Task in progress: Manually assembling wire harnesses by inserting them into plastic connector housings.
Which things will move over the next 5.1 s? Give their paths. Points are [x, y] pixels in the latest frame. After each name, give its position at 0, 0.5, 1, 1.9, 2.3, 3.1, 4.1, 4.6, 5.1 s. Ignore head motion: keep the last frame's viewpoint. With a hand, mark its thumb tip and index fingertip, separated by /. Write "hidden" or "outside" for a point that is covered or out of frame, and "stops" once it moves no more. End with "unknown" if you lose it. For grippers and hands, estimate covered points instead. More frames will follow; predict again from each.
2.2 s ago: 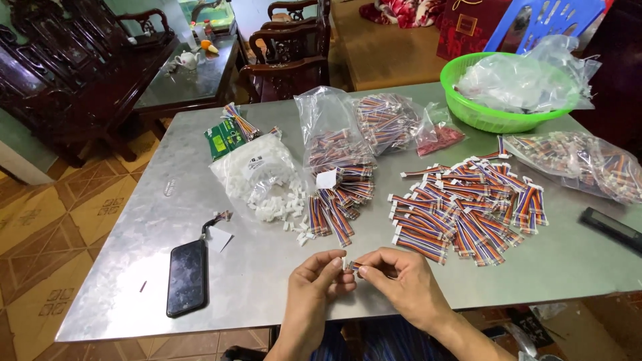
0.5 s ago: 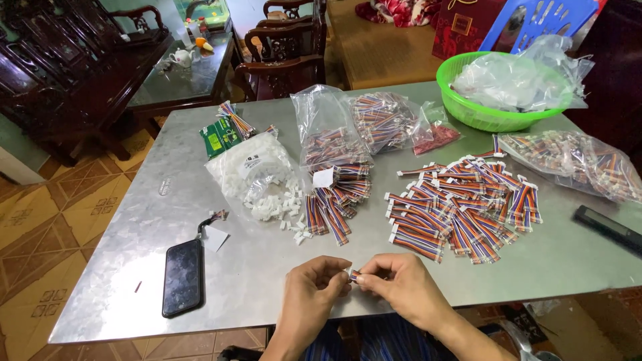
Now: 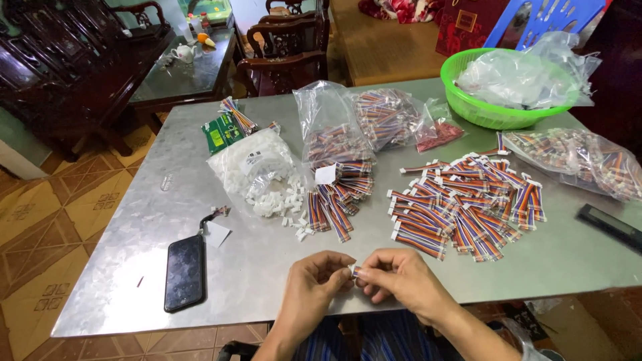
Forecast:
multicolored ribbon wire: [363, 274] [364, 271] [356, 274] [360, 269] [411, 235] [421, 249] stops
white plastic connector housing: [352, 270] [350, 266] hidden hidden [390, 227] [395, 236] stops
multicolored ribbon wire: [338, 226] [338, 226] [338, 226] [338, 226] [340, 228] [358, 241] [371, 304] [358, 270] [369, 258]
left hand: [351, 270]/[355, 267] [348, 266]/[353, 262] [351, 264]/[354, 277] [350, 256]/[352, 272] [359, 232]/[329, 235] [355, 263]/[347, 255] [357, 273]/[354, 276] [352, 264]/[347, 262] [305, 243]/[303, 246]
right hand: [357, 274]/[359, 279] [354, 272]/[357, 282] [353, 276]/[355, 289] [356, 268]/[358, 280] [393, 235]/[395, 236] [355, 255]/[351, 250] [352, 282]/[362, 292] [356, 268]/[354, 275] [368, 258]/[369, 269]

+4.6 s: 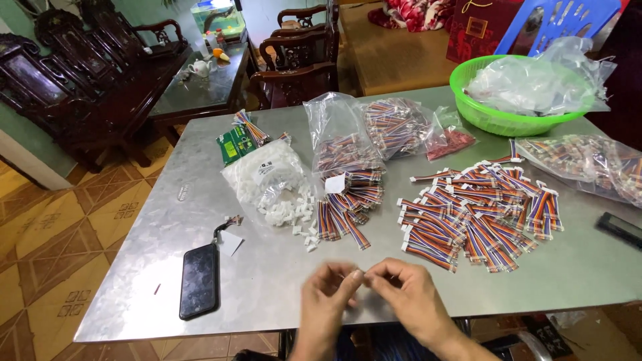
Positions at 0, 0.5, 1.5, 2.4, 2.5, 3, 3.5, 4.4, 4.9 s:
multicolored ribbon wire: [367, 280] [378, 268] [373, 275] [374, 281] [375, 281] [373, 286] [374, 285] [368, 284] [366, 285]
white plastic connector housing: hidden [311, 245] [357, 270] [362, 278] [362, 278] [363, 282] [363, 282] hidden hidden
left hand: [361, 273]/[356, 272] [314, 252]/[312, 255] [354, 268]/[360, 261] [358, 275]/[366, 269] [357, 278]/[365, 270] [360, 282]/[366, 277] [363, 281]/[368, 278] [361, 274]/[363, 287] [360, 273]/[360, 286]
right hand: [365, 278]/[363, 285] [377, 268]/[378, 279] [370, 275]/[367, 283] [370, 278]/[376, 294] [372, 279]/[376, 294] [367, 284]/[371, 295] [368, 287]/[371, 296] [363, 286]/[366, 299] [363, 286]/[367, 292]

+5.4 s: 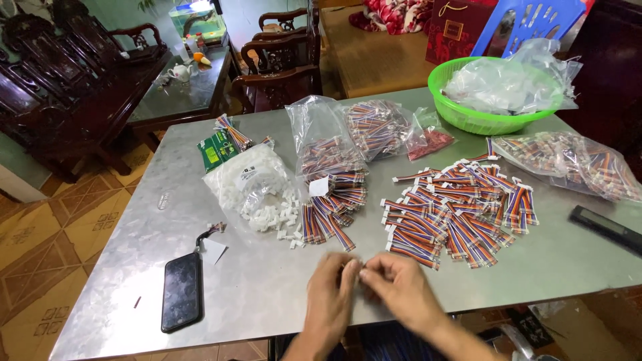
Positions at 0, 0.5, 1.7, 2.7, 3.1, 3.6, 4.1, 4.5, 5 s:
multicolored ribbon wire: [367, 273] [406, 244] [407, 253] stops
white plastic connector housing: [361, 267] [386, 239] stops
multicolored ribbon wire: [341, 236] [333, 242] [367, 313] [357, 280] [360, 276] [357, 279] [359, 281] [359, 285] [358, 287]
white plastic connector housing: hidden hidden hidden [294, 240] [313, 253] [342, 274] [346, 278] [349, 282] [348, 283]
left hand: [356, 264]/[359, 266] [330, 254]/[333, 249] [353, 283]/[353, 283] [299, 244]/[290, 244] [296, 259]/[296, 252] [340, 270]/[347, 264] [343, 273]/[350, 269] [345, 285]/[351, 275] [346, 282]/[353, 281]
right hand: [361, 273]/[364, 281] [396, 248]/[401, 236] [352, 294]/[359, 304] [355, 281]/[357, 290] [359, 276]/[361, 286] [355, 279]/[351, 285] [357, 280]/[360, 292] [360, 286]/[361, 299] [354, 285]/[356, 296]

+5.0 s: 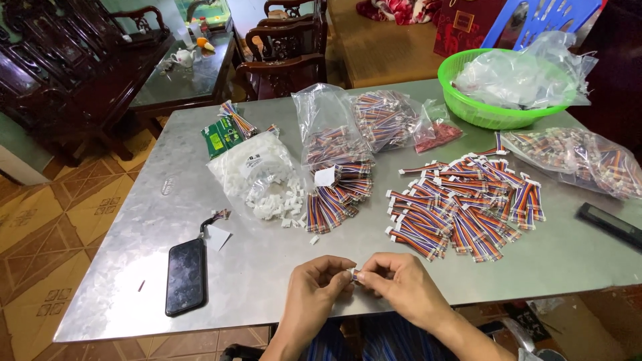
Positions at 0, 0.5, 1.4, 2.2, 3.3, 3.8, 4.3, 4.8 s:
multicolored ribbon wire: [362, 277] [365, 276] [357, 279] [410, 233] [410, 244] stops
white plastic connector housing: [352, 273] [351, 269] hidden [390, 230] stops
multicolored ribbon wire: hidden hidden hidden [310, 216] [355, 244] [366, 276] [354, 278] [366, 264]
left hand: [350, 271]/[356, 271] [348, 269]/[353, 267] [353, 269]/[353, 283] [319, 218]/[302, 224] [356, 263]/[339, 248] [365, 294]/[352, 265] [351, 269]/[348, 277] [322, 248]/[313, 241]
right hand: [357, 275]/[359, 286] [356, 278]/[354, 286] [355, 277]/[356, 286] [393, 235]/[398, 224] [352, 262]/[352, 263] [357, 267]/[365, 277] [354, 282]/[355, 291] [361, 265]/[363, 274]

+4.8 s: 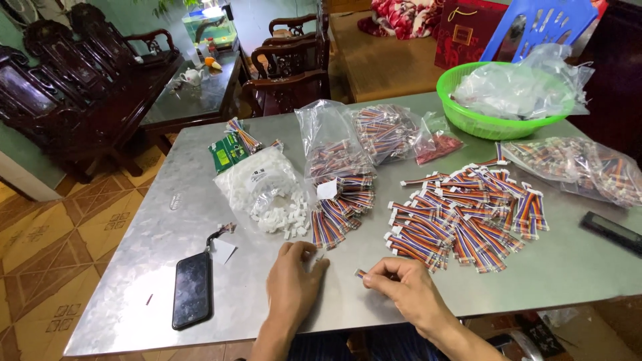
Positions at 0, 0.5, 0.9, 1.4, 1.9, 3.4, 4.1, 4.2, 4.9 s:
multicolored ribbon wire: [368, 277] [364, 279] [363, 282] [364, 283] [367, 285] [373, 290] [363, 287] [358, 290] [357, 290]
white plastic connector housing: [319, 256] [346, 273] [349, 278] [351, 280] [356, 281] [355, 284] [355, 283] hidden hidden
left hand: [325, 261]/[316, 254] [341, 272]/[348, 271] [347, 273]/[352, 269] [349, 275]/[352, 271] [351, 285]/[357, 276] [353, 283]/[359, 278] [352, 278]/[357, 283] [352, 278]/[352, 291] [352, 279]/[352, 294]
right hand: [364, 277]/[365, 287] [361, 281]/[360, 288] [359, 282]/[358, 290] [362, 282]/[361, 292] [367, 285]/[370, 299] [362, 293]/[363, 299] [358, 289]/[355, 301] [354, 290]/[358, 302] [357, 291]/[360, 298]

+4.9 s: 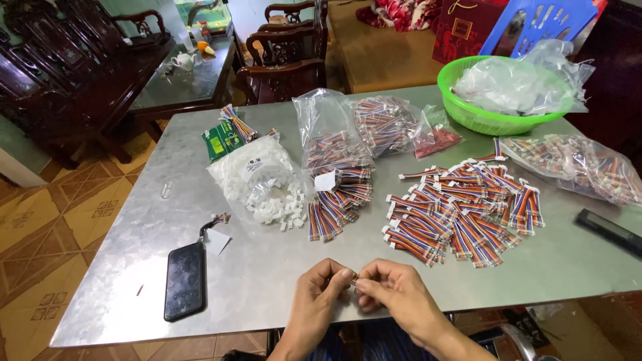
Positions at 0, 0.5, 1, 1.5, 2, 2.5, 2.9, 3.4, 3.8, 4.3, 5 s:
multicolored ribbon wire: [355, 282] [357, 273] [408, 237] [412, 238] [417, 250] stops
multicolored ribbon wire: hidden hidden [312, 217] [310, 228] [319, 233] [344, 251] [353, 263] [362, 295] [366, 306] [376, 312] [366, 263]
multicolored ribbon wire: hidden hidden [322, 220] [331, 231] [338, 227] stops
left hand: [350, 270]/[349, 285] [348, 262]/[350, 275] [325, 229]/[306, 233] [308, 233]/[299, 225] [321, 248]/[323, 239] [342, 270]/[326, 259] [351, 283]/[333, 268] [354, 281]/[350, 272] [356, 279]/[352, 285] [361, 280]/[358, 280] [297, 234]/[299, 224]
right hand: [355, 282]/[357, 289] [352, 276]/[352, 283] [397, 239]/[402, 229] [402, 238]/[408, 229] [329, 278]/[316, 254] [340, 271]/[343, 272] [346, 279]/[348, 284] [352, 279]/[355, 288] [355, 285]/[359, 297] [361, 291]/[370, 301] [365, 265]/[365, 273]

